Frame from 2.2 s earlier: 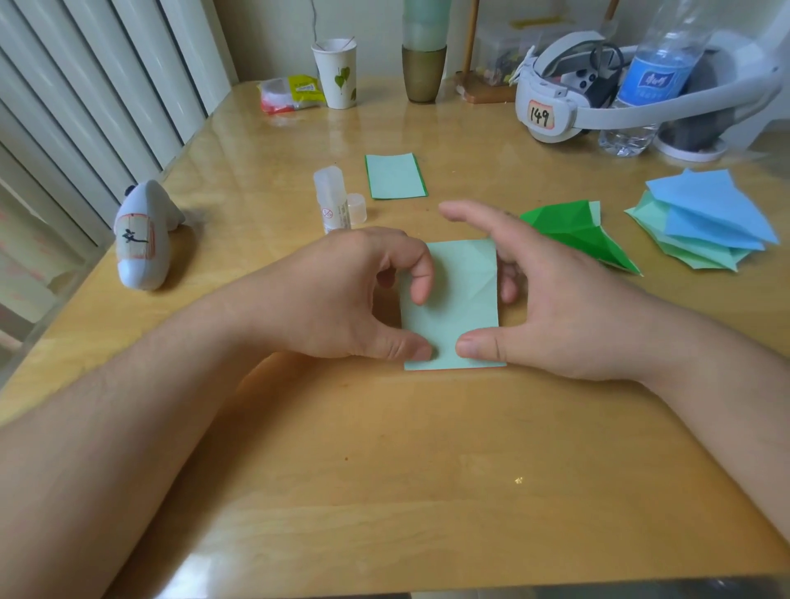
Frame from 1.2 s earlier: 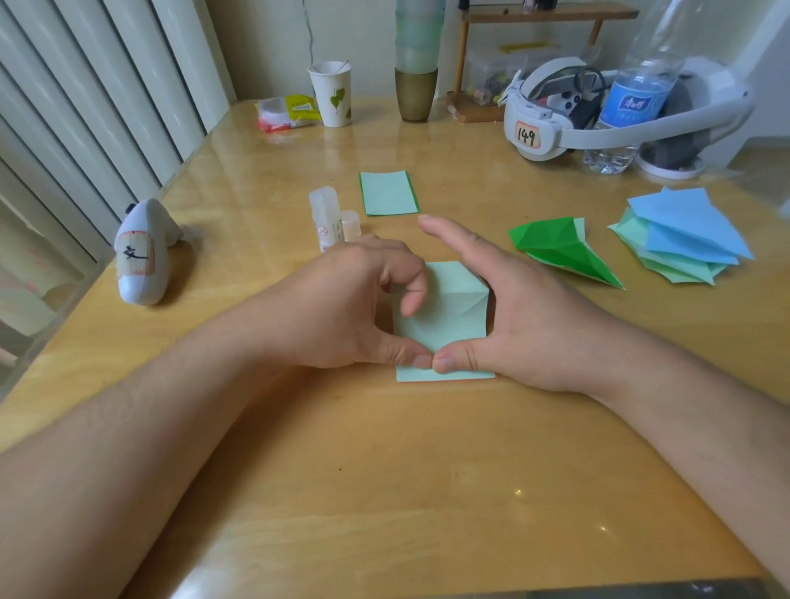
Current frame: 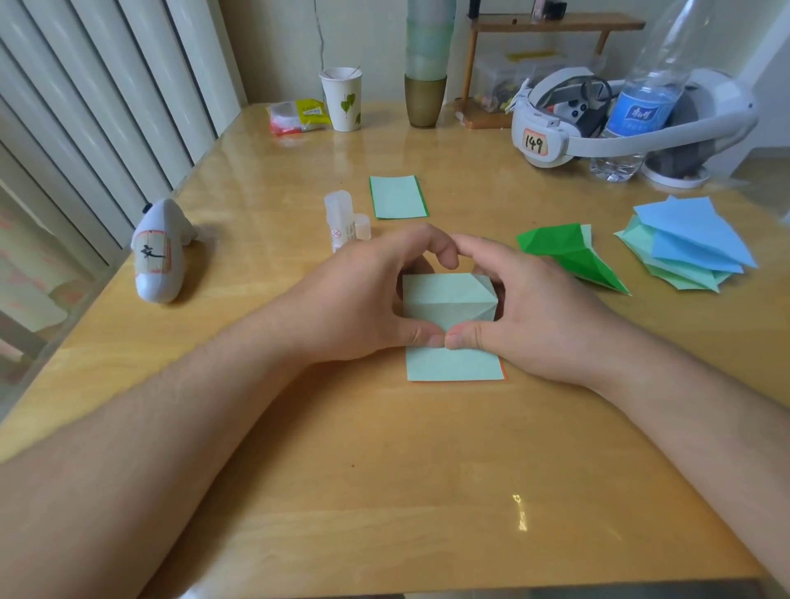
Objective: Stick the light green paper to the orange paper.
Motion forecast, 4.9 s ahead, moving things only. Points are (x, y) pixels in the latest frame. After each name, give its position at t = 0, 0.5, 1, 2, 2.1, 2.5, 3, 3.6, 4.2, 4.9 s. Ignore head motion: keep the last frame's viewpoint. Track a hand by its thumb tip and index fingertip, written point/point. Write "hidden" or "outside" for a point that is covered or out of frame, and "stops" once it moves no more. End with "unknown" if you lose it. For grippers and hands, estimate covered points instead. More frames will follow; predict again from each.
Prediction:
orange paper: (502, 368) (502, 368) (502, 368) (502, 368) (502, 368) (502, 368) (502, 368) (502, 368) (502, 368) (493, 342)
left hand: (444, 342)/(449, 264) (436, 337)/(444, 265) (435, 320)/(443, 254) (443, 302)/(443, 249) (432, 300)/(440, 250) (425, 292)/(439, 246) (427, 283)/(440, 242) (400, 274)/(430, 239) (398, 271)/(431, 241) (429, 384)/(456, 290)
right hand: (441, 341)/(431, 245) (441, 335)/(431, 244) (449, 317)/(442, 246) (434, 305)/(452, 294) (435, 304)/(454, 295) (440, 296)/(454, 289) (432, 288)/(446, 284) (462, 280)/(476, 284) (477, 266)/(465, 268) (477, 384)/(446, 300)

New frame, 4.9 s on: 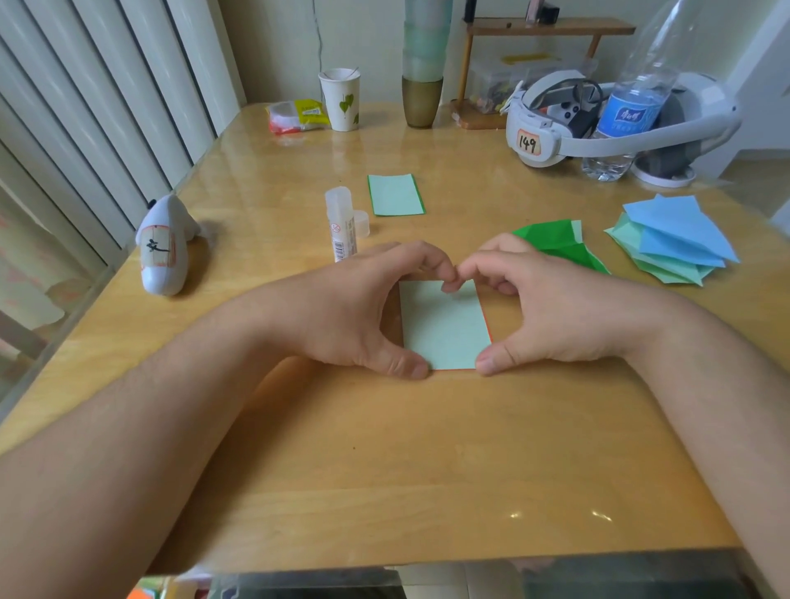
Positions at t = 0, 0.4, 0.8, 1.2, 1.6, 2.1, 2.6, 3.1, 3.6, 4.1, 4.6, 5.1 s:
light green paper: (444, 324) (447, 322) (445, 322) (447, 324) (447, 320) (448, 322) (449, 319) (456, 295) (445, 208) (462, 184) (468, 176) (432, 120)
orange paper: (486, 325) (489, 326) (484, 322) (482, 321) (489, 325) (490, 323) (491, 319) (503, 304) (494, 167) (519, 112) (531, 128) hidden
left hand: (426, 372)/(451, 282) (429, 326)/(434, 268) (358, 271)/(426, 252) (380, 286)/(434, 253) (404, 283)/(437, 246) (440, 280)/(455, 234) (453, 279)/(463, 223) (455, 253)/(435, 184) (433, 215)/(444, 204) (439, 224)/(452, 190) (427, 224)/(441, 234) (443, 215)/(437, 272)
right hand: (472, 372)/(443, 293) (464, 270)/(467, 249) (495, 223)/(483, 201) (497, 214)/(486, 182) (498, 211)/(488, 182) (480, 237)/(469, 215) (459, 244)/(462, 235) (481, 251)/(487, 252) (470, 223)/(449, 230) (488, 205)/(473, 228) (488, 212)/(483, 222) (462, 146)/(453, 157)

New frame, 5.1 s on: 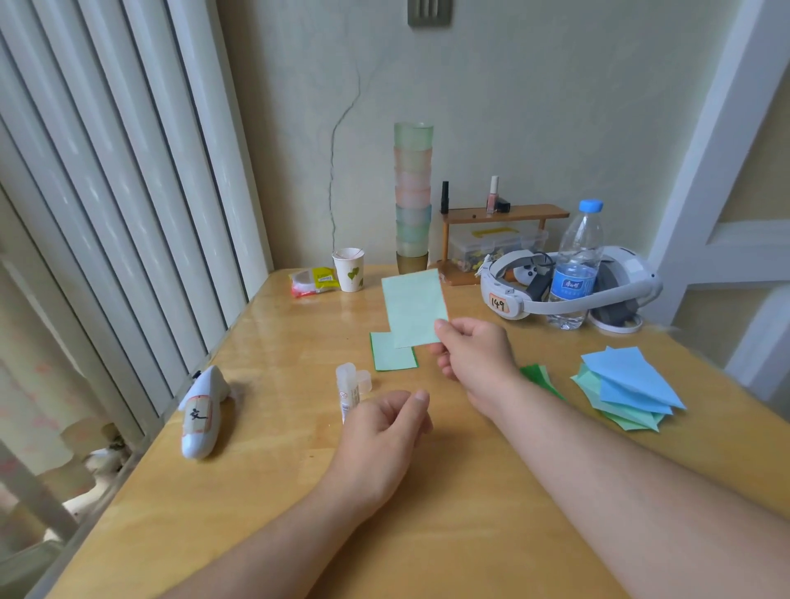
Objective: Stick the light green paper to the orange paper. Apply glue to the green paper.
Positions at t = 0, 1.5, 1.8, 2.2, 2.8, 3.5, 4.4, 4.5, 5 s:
light green paper: (416, 309) (392, 348) stops
dark green paper: (538, 377) (540, 392) (556, 400) (488, 450) (459, 481) (447, 474) (452, 481) stops
glue stick: (347, 392) (347, 392) (347, 392) (347, 392) (347, 392) (350, 396) (430, 392) (436, 394) (500, 371)
left hand: (426, 389)/(425, 434) (456, 463)/(470, 459) (456, 463)/(471, 455) (477, 416)/(465, 351) (447, 469)/(425, 428) (371, 399)/(347, 379) (425, 389)/(452, 392) (430, 387)/(450, 401) (428, 449)/(392, 422)
right hand: (441, 322)/(434, 330) (544, 421)/(568, 415) (570, 398)/(574, 396) (475, 409)/(481, 414) (426, 454)/(424, 434) (415, 484)/(414, 449) (426, 411)/(420, 350) (425, 407)/(419, 358) (471, 357)/(484, 360)

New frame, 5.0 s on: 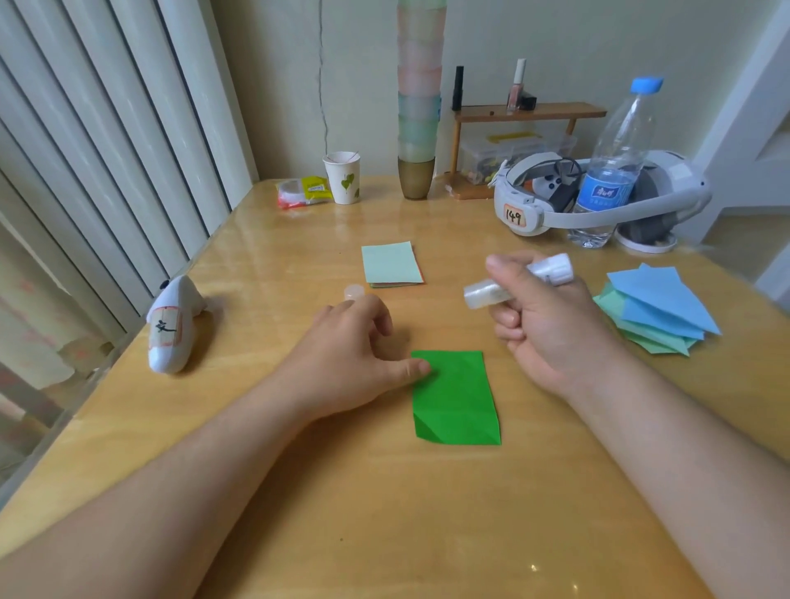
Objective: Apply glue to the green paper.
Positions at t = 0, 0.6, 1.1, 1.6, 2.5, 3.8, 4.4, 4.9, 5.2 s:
glue stick: (518, 280) (443, 317) (460, 321) (490, 319) (443, 324) (442, 325) (460, 329) (490, 328) (499, 303)
left hand: (427, 368)/(386, 340) (433, 380)/(386, 345) (431, 380)/(386, 353) (426, 385)/(390, 353) stops
right hand: (483, 266)/(498, 270) (405, 317)/(439, 323) (424, 325)/(457, 328) (461, 328)/(485, 327) (405, 327)/(443, 327) (405, 325)/(441, 327) (428, 336)/(461, 333) (460, 334)/(491, 330) (469, 307)/(500, 310)

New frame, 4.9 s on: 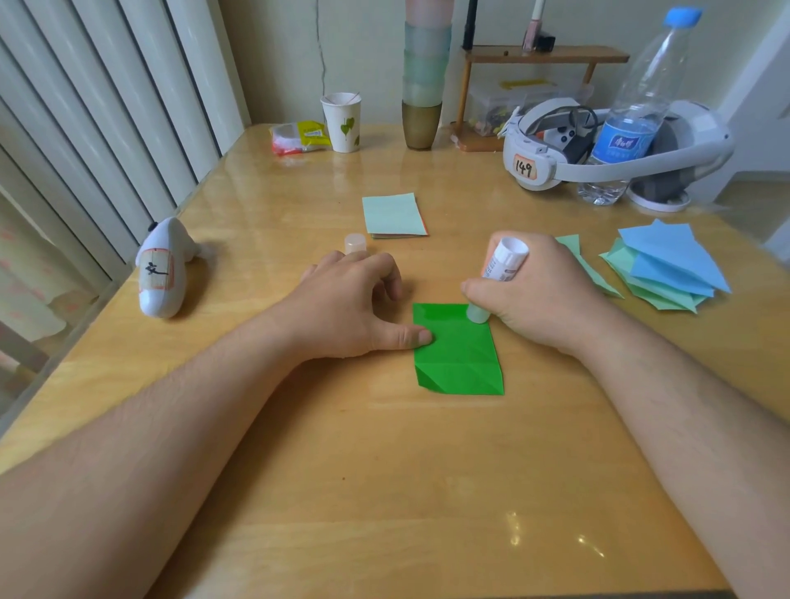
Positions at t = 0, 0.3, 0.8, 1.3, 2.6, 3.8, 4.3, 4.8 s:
glue stick: (497, 279) (510, 252) (446, 282) (495, 284) (461, 288) (456, 285) (458, 293) (497, 292)
right hand: (466, 285)/(498, 281) (478, 256)/(510, 260) (412, 288)/(444, 288) (461, 295)/(493, 289) (429, 299)/(460, 294) (420, 292)/(451, 290) (423, 305)/(453, 299) (466, 307)/(496, 297)

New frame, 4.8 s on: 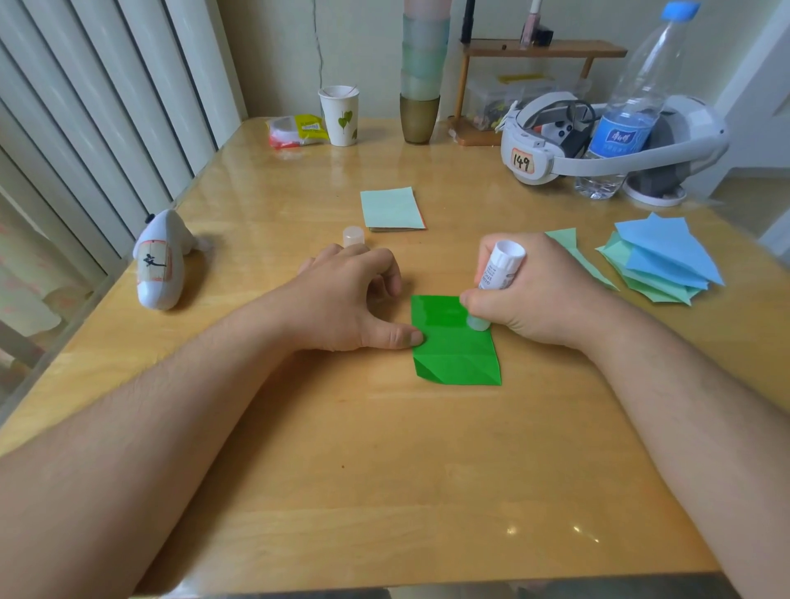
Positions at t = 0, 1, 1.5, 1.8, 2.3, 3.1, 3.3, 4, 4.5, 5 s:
glue stick: (495, 284) (478, 283) (491, 259) (448, 280) (478, 291) (496, 261) (490, 275) (463, 292) (491, 291) (523, 269)
right hand: (464, 299)/(494, 289) (442, 290)/(477, 289) (455, 256)/(488, 266) (411, 285)/(442, 286) (440, 303)/(475, 297) (459, 271)/(476, 267) (468, 291)/(456, 277) (432, 293)/(428, 286) (458, 296)/(478, 299) (491, 268)/(522, 274)

